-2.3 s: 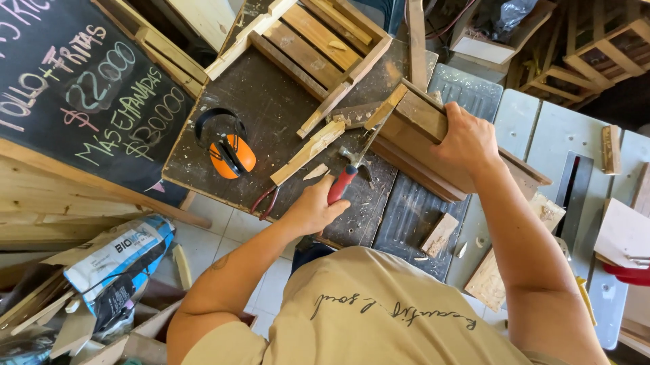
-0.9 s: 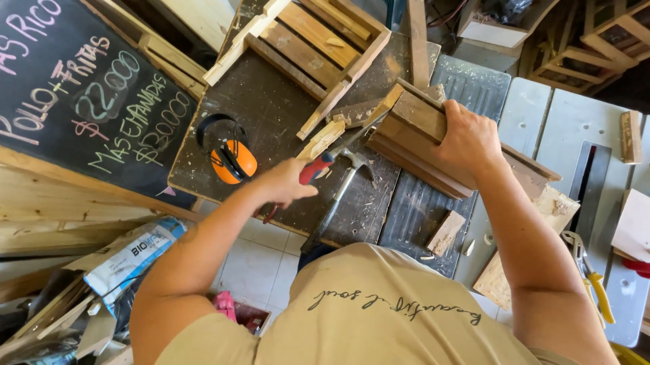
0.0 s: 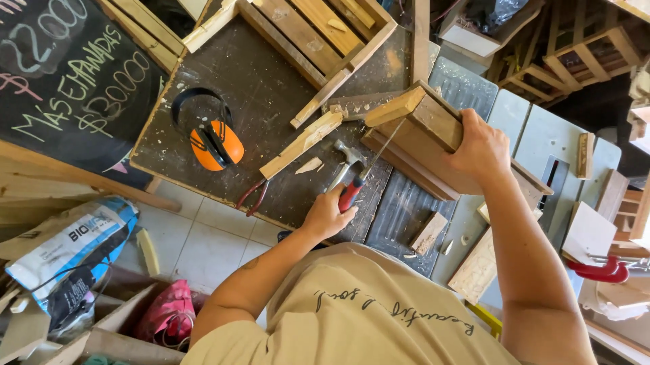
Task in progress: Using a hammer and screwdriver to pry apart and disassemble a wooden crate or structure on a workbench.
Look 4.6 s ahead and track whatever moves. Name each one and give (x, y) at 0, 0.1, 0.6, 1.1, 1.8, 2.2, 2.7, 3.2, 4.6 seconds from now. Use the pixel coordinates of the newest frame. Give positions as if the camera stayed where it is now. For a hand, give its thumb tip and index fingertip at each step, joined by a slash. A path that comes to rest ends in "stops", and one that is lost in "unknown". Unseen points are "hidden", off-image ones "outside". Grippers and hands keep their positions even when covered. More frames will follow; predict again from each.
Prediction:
red-handled chisel: (361, 178) (360, 180) (361, 178) (364, 177) (362, 175) (364, 178) (353, 166) (364, 173) (355, 163)
left hand: (356, 211)/(348, 200) (354, 210)/(348, 199) (353, 207)/(347, 195) (358, 204)/(352, 192) (349, 203)/(346, 190) (351, 205)/(348, 192) (327, 203)/(332, 197) (348, 203)/(346, 191) (337, 195)/(337, 179)

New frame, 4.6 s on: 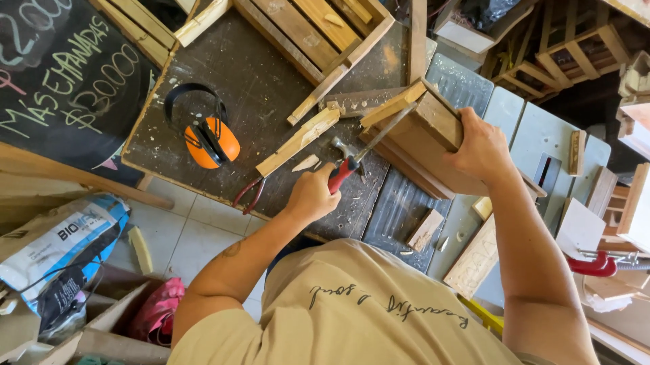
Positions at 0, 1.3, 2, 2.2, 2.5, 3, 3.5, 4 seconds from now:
red-handled chisel: (354, 161) (358, 156) (354, 199) stops
partly dismantled wooden crate section: (437, 142) (442, 150) (437, 148) (438, 147) (443, 148) (443, 152) (439, 153) (440, 157)
left hand: (336, 194)/(336, 177) (346, 200)/(343, 189) (337, 213)/(333, 197) (351, 203)/(343, 178) (383, 141)/(384, 106) (379, 136)/(385, 122) (378, 152)/(378, 115) (384, 144)/(387, 123)
right hand: (440, 160)/(459, 125) (434, 159)/(453, 122) (444, 163)/(460, 126) (442, 161)/(459, 125) (441, 162)/(459, 126) (441, 168)/(458, 135) (439, 170)/(454, 135) (436, 174)/(455, 139)

